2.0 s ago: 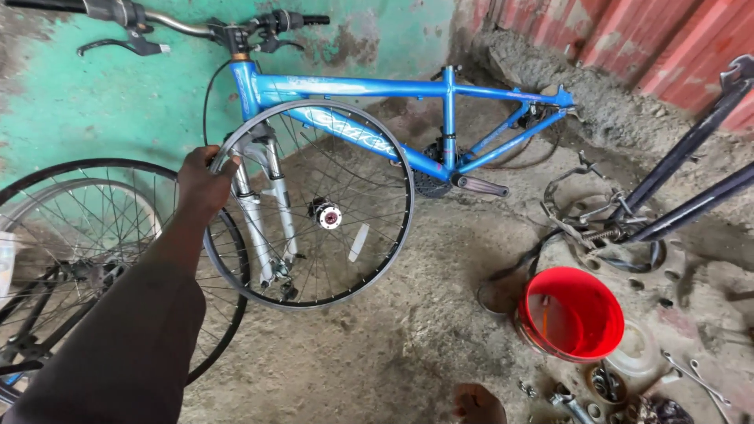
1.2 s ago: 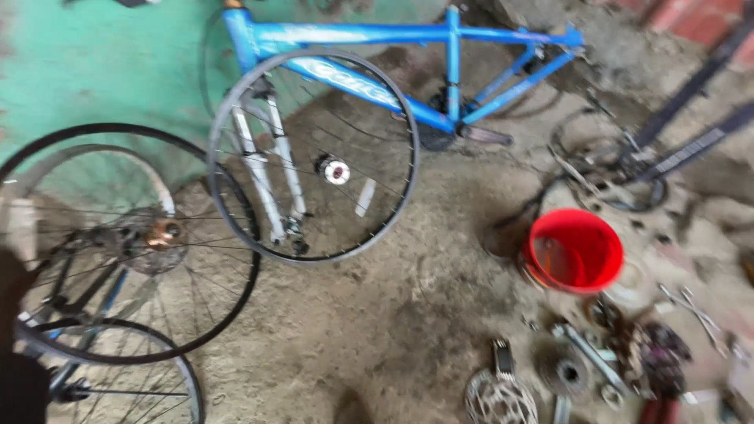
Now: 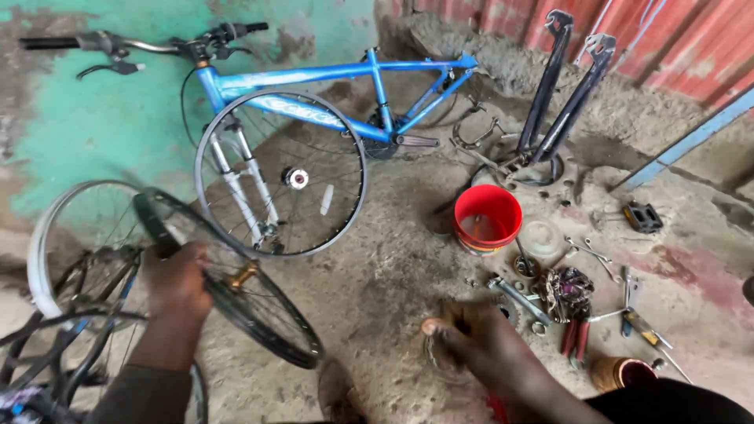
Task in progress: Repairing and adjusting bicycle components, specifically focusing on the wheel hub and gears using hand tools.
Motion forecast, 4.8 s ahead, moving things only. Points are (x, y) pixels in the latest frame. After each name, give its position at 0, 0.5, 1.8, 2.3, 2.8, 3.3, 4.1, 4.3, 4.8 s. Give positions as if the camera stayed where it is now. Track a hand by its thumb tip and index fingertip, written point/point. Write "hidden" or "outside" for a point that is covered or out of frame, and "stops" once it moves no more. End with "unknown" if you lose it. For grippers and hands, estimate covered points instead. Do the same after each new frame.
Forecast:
black wheel with gold hub: (230, 279) (350, 307) (417, 250) (413, 248) (419, 250) (420, 249) (419, 248) (415, 248) (421, 252)
sprocket cassette: (504, 311) (504, 311) (504, 311) (504, 311) (504, 311) (514, 308) (565, 309) stops
loose brake disc rotor: (445, 357) (445, 357) (445, 357) (445, 357) (445, 357) (445, 357) (445, 357) (464, 338) (579, 279)
left hand: (197, 245)/(181, 241) (284, 272)/(282, 248) (387, 259)/(388, 238) (381, 262)/(376, 237) (389, 256)/(385, 236) (386, 252)/(382, 234) (393, 251)/(392, 233) (391, 255)/(391, 235) (389, 259)/(388, 239)
right hand: (428, 327)/(449, 352) (410, 328)/(416, 320) (475, 331)/(488, 323) (472, 301)/(479, 305) (528, 295)/(542, 306) (500, 312)/(528, 296) (499, 334)/(503, 338) (487, 333)/(492, 335) (593, 308)/(592, 307)

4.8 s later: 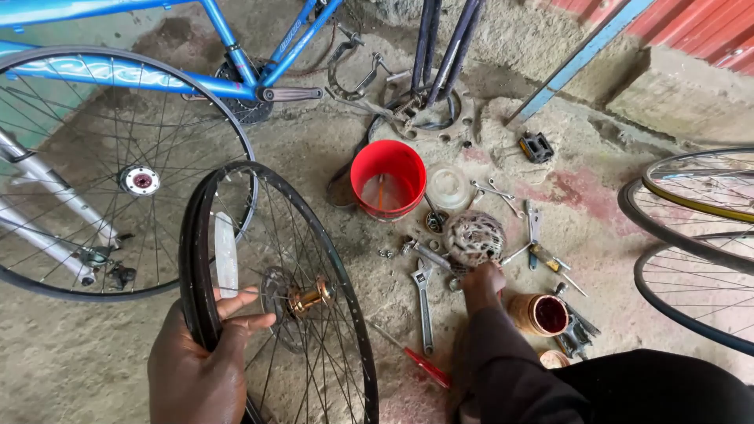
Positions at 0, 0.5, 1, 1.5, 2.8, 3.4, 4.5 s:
black wheel with gold hub: (286, 306) (291, 304) (275, 337) (249, 357) (324, 364) (307, 332) (112, 224)
loose brake disc rotor: (475, 239) (481, 254) stops
red-handled screwdriver: (412, 356) (412, 356) (395, 308) outside outside outside hidden
left hand: (236, 336)/(229, 304) (245, 330)/(245, 298) (225, 350)/(224, 314) outside outside (300, 341)/(251, 322) (233, 343)/(169, 354)
right hand: (490, 263)/(489, 261) (427, 309)/(433, 300) (394, 311)/(396, 313) (331, 354)/(366, 325) (340, 368)/(374, 357) (321, 365)/(367, 357) (360, 358)/(366, 354)

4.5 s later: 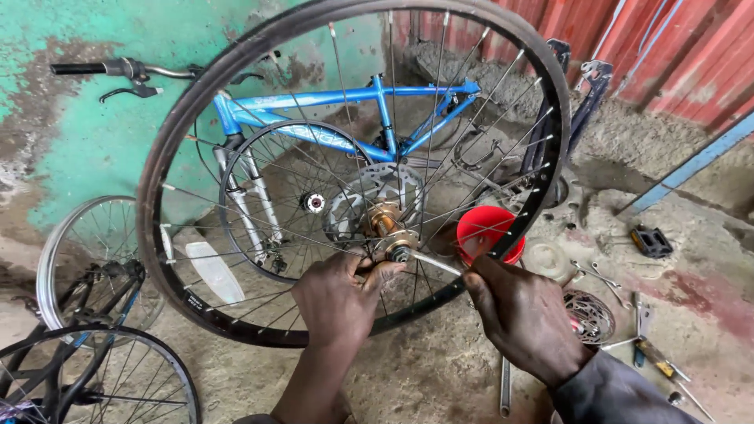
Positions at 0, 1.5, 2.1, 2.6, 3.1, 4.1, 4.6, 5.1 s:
black wheel with gold hub: (359, 183) (383, 199) (353, 184) (380, 200) (387, 233) (323, 207) (397, 175) (418, 182)
red-handled screwdriver: (454, 270) (459, 268) (459, 269) (462, 262) (505, 264) (628, 271) (521, 306) (528, 307)
left hand: (395, 263)/(359, 262) (400, 259)/(373, 272) (401, 255)/(363, 254) (383, 264)/(361, 271) (331, 227)/(335, 255) (315, 226)/(329, 243) (404, 250)/(390, 258) (419, 254)/(385, 270)
right hand: (474, 278)/(476, 285) (471, 281)/(475, 287) (470, 282)/(474, 285) (473, 275)/(480, 278) (621, 252)/(617, 234) (596, 239)/(581, 222) (444, 263)/(438, 248) (457, 267)/(459, 248)

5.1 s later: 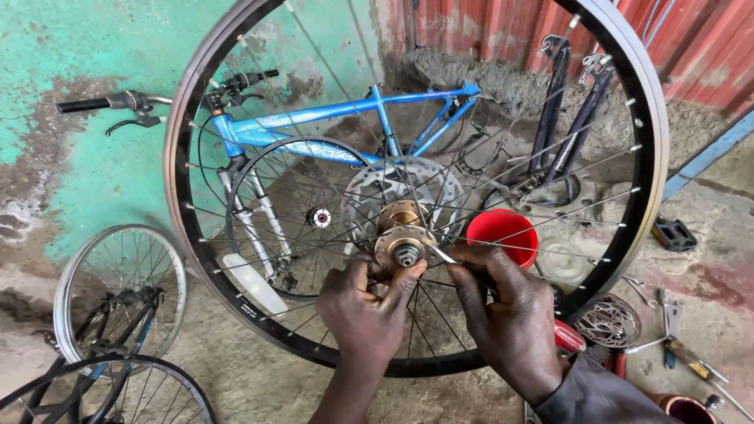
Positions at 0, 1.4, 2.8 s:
black wheel with gold hub: (412, 192) (397, 189) (393, 194)
red-handled screwdriver: (524, 312) (542, 305) (556, 302)
right hand: (454, 274)/(454, 256) (460, 276)/(459, 270) (467, 267)/(465, 258)

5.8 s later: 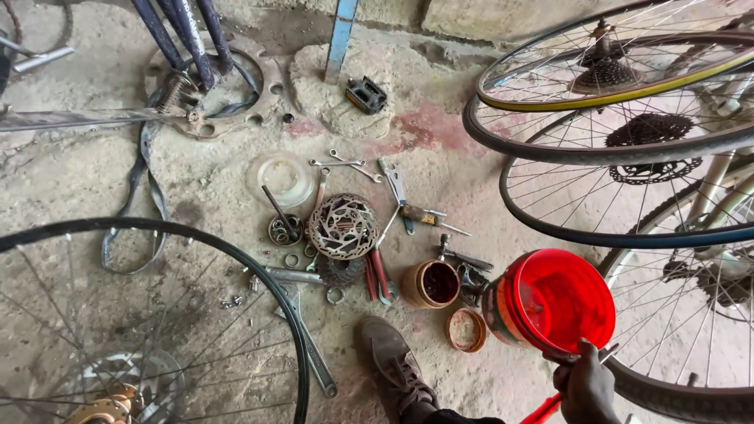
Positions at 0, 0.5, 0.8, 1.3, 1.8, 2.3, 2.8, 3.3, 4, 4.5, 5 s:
black wheel with gold hub: hidden hidden hidden outside outside outside outside outside (108, 421) (116, 423) (116, 421)
red-handled screwdriver: (558, 398) (525, 364) (513, 372) (482, 332) (455, 299) (372, 326) (277, 357) (215, 392) (212, 397) (194, 404) (186, 399)
red plastic bucket: (551, 304) (567, 295) (571, 286) (542, 293) (542, 293) hidden hidden hidden hidden hidden hidden
tan jar of red grease: (431, 284) (431, 284) (431, 284) (431, 284) (436, 298) (451, 325) (445, 318) (439, 309) stops
right hand: (589, 345)/(572, 355) (580, 329)/(574, 338) (576, 319)/(536, 327) (424, 322)/(457, 273) (422, 307)/(437, 272) (434, 314)/(455, 277) (295, 372)/(301, 365) (218, 400)/(219, 395) (205, 397)/(220, 401) (189, 407)/(203, 410) (184, 401)/(193, 405)

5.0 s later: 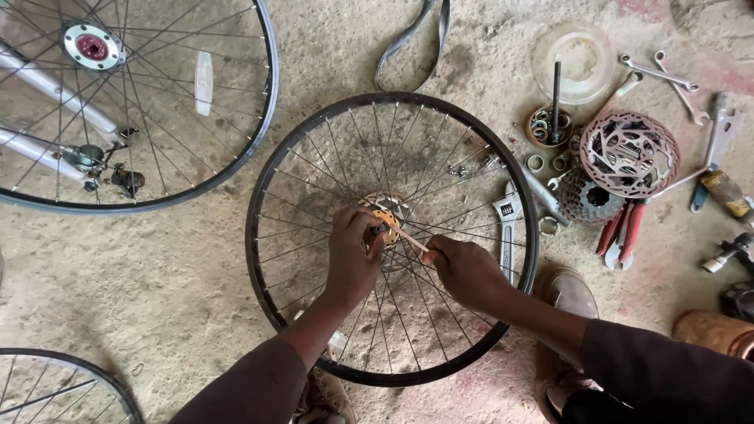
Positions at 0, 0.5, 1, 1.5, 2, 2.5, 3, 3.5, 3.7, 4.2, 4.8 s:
red-handled screwdriver: (429, 253) (429, 255) (435, 250) (475, 291) (467, 300) (477, 292) (475, 284) (435, 333) (449, 314) (432, 335) (436, 329)
left hand: (385, 228)/(382, 225) (385, 228)/(381, 226) (389, 233)/(385, 231) (392, 234)/(388, 236) (390, 231)/(385, 235) (393, 234)/(388, 236) (393, 234)/(388, 238) (396, 236)/(391, 229) stops
right hand: (430, 254)/(429, 262) (430, 257)/(430, 260) (442, 254)/(434, 255) (443, 252)/(429, 269) (437, 263)/(423, 281) (431, 260)/(422, 280) (426, 248)/(406, 264) (407, 270)/(392, 279) (414, 262)/(398, 273) (406, 268)/(390, 278) (404, 268)/(395, 277)

